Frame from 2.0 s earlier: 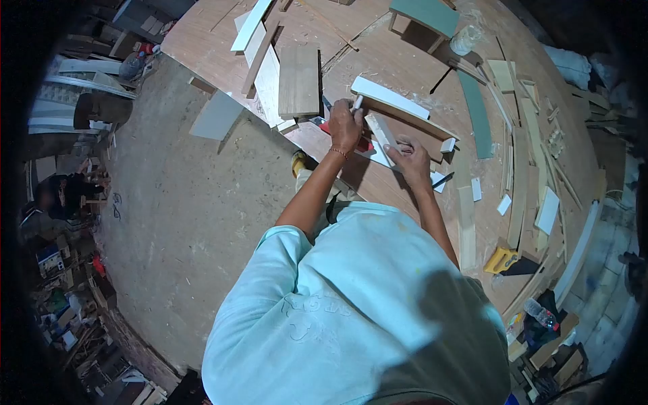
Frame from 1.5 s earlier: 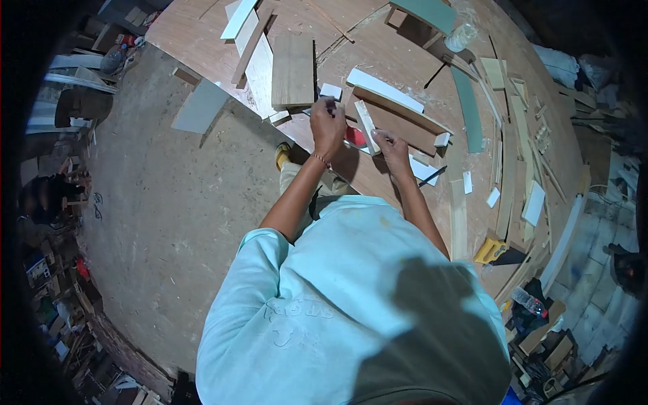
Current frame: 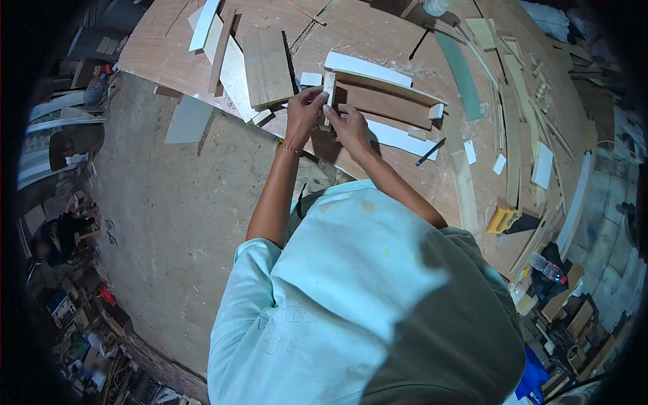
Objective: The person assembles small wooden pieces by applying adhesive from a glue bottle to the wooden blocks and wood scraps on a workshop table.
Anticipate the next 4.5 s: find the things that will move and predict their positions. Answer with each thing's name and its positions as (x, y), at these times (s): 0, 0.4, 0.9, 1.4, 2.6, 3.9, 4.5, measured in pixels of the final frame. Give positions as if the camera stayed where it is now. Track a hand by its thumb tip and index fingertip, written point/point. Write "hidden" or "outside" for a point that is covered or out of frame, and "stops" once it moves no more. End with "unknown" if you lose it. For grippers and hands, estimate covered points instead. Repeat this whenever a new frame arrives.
small white-faced rectangular wooden block: (328, 97) (330, 98) (387, 118) (429, 152) (463, 126) stops
left hand: (325, 95)/(325, 93) (328, 90)/(325, 87) (390, 116)/(391, 112) (420, 136)/(417, 136) (430, 118)/(425, 109) (399, 129)/(392, 122) (419, 117)/(420, 122)
right hand: (324, 108)/(338, 110) (328, 108)/(337, 108) (385, 132)/(399, 124) (432, 171)/(443, 158) (434, 128)/(440, 125) (435, 116)/(442, 121) (432, 114)/(434, 119)

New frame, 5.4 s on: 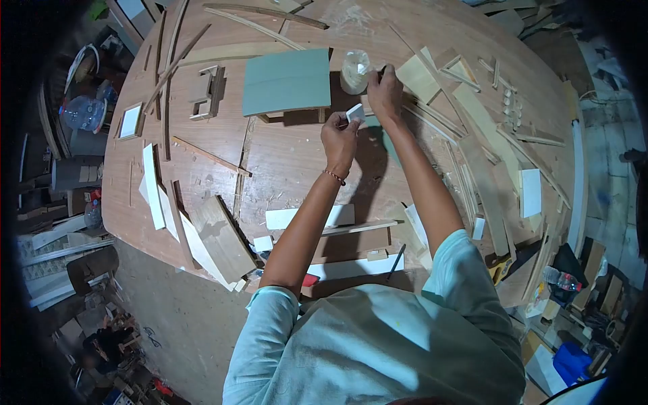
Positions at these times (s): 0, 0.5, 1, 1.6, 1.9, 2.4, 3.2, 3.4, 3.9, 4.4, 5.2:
small white square wood piece: (355, 113) (369, 109) (375, 100) (361, 144) (348, 194) (340, 240) (335, 247) (327, 248) (316, 250) stops
flat wooden glue spreader: (378, 70) (382, 69) (390, 69) (414, 147) (399, 218) (382, 266) (390, 270) (375, 296) (353, 305) (351, 312) (362, 294)
left hand: (357, 120)/(354, 121) (364, 114)/(359, 108) (365, 109)/(367, 98) (363, 158)/(359, 152) (348, 219)/(342, 209) (341, 267)/(333, 259) (337, 277)/(329, 268) (331, 278)/(325, 270) (323, 277)/(316, 268) unknown
right hand: (369, 69)/(380, 67) (382, 67)/(385, 70) (395, 66)/(394, 67) (440, 146)/(430, 146) (423, 217)/(416, 217) (402, 265)/(401, 256) (412, 274)/(406, 263) (393, 305)/(390, 294) (358, 311)/(361, 310) (357, 317)/(360, 316) (362, 301)/(367, 300)

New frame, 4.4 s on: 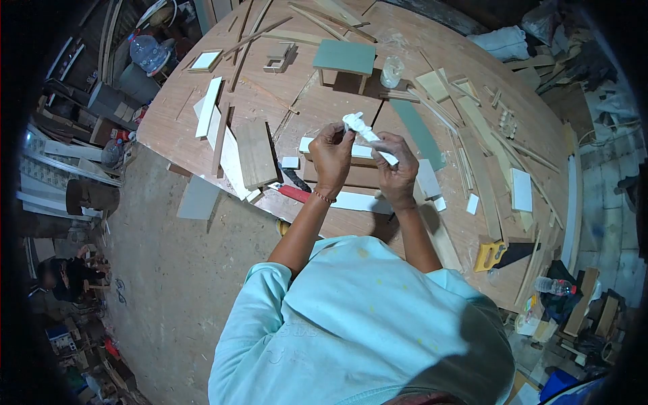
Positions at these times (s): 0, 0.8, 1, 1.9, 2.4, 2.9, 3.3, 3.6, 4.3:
small white square wood piece: (350, 123) (352, 124) (349, 124) (368, 117) (390, 90) (364, 99) (327, 173) (322, 175) (314, 173)
flat wooden glue spreader: (372, 138) (380, 133) (372, 137) (400, 121) (409, 81) (393, 82) (352, 126) (341, 137) (318, 164)
right hand: (374, 150)/(377, 143) (378, 146)/(383, 138) (375, 149)/(379, 141) (400, 134)/(404, 126) (410, 90)/(414, 83) (395, 84)/(395, 83) (358, 132)/(357, 125) (346, 147)/(345, 137) (316, 165)/(315, 157)

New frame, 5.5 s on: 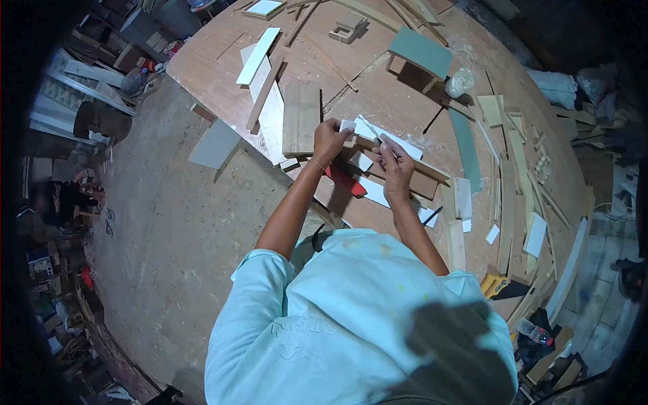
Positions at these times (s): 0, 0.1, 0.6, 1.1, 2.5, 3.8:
small white square wood piece: (346, 127) (352, 130) (362, 132) (368, 134) (376, 135) (347, 175)
flat wooden glue spreader: (379, 137) (383, 136) (398, 141) (395, 148) (423, 142) (394, 172)
left hand: (347, 131)/(344, 131) (353, 129)/(354, 128) (359, 122)/(364, 126) (361, 123)/(366, 128) (376, 137)/(372, 127) (336, 174)/(347, 173)
right hand: (382, 147)/(382, 137) (389, 146)/(389, 135) (404, 148)/(406, 141) (399, 152)/(399, 146) (428, 145)/(424, 143) (397, 178)/(404, 170)

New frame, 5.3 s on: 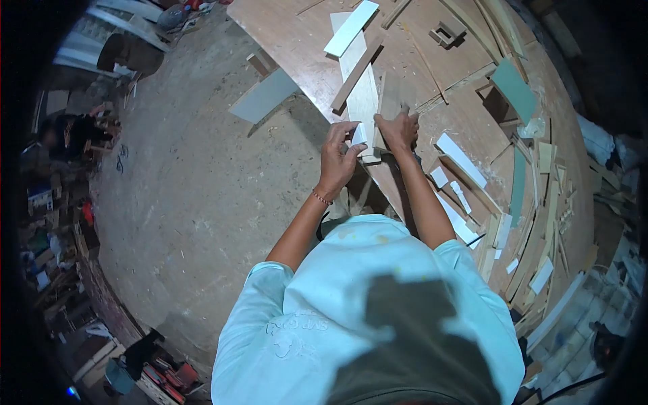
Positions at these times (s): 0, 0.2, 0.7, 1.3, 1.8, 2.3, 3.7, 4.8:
small white square wood piece: (359, 135) (359, 113) (383, 117) (375, 124) (384, 136) hidden (387, 139) (369, 132)
large wooden sanding block: (394, 106) (392, 119) (398, 106) (391, 124) (400, 105) (390, 121) (405, 104) (382, 114)
left hand: (363, 146)/(359, 126) (363, 124)/(359, 106) (379, 126)/(381, 106) (375, 128)/(379, 109) (377, 140)/(385, 121) (378, 131)/(381, 113) (387, 151)/(392, 131) (375, 137)/(382, 122)
right hand: (376, 119)/(406, 107) (384, 129)/(403, 107) (387, 115)/(404, 95) (382, 127)/(403, 104) (391, 109)/(409, 96) (381, 126)/(405, 102) (395, 107)/(417, 90) (379, 120)/(403, 94)

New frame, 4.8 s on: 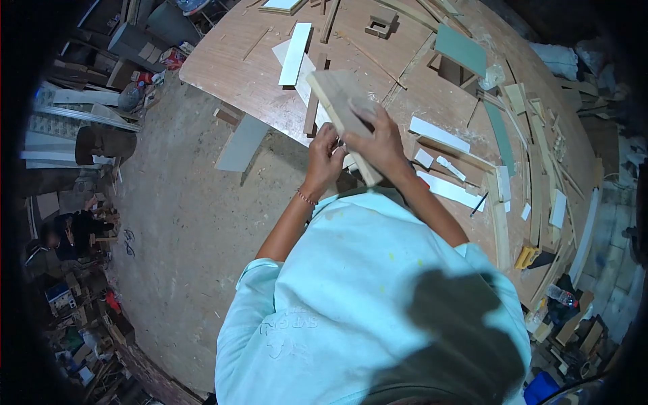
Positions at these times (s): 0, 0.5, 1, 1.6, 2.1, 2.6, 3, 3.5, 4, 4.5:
small white square wood piece: (341, 144) (352, 139) (352, 135) (356, 142) (338, 145) (351, 142) (356, 147) (360, 147) (353, 141) (347, 142)
large wooden sanding block: (345, 124) (353, 104) (366, 96) (359, 106) (344, 123) (352, 113) (360, 103) (363, 109) (356, 114) (351, 122)
left hand: (348, 146)/(349, 131) (352, 148)/(352, 133) (356, 149)/(355, 127) (355, 151)/(356, 135) (351, 147)/(346, 134) (351, 150)/(350, 137) (354, 158)/(355, 140) (361, 156)/(359, 138) (356, 151)/(355, 133) (352, 151)/(350, 133)
right hand: (344, 130)/(357, 99) (344, 116)/(357, 89) (363, 105)/(373, 79) (355, 115)/(366, 88) (345, 128)/(355, 101) (347, 117)/(358, 94) (354, 109)/(366, 89) (356, 114)/(368, 94) (354, 118)/(366, 95) (348, 124)/(360, 101)

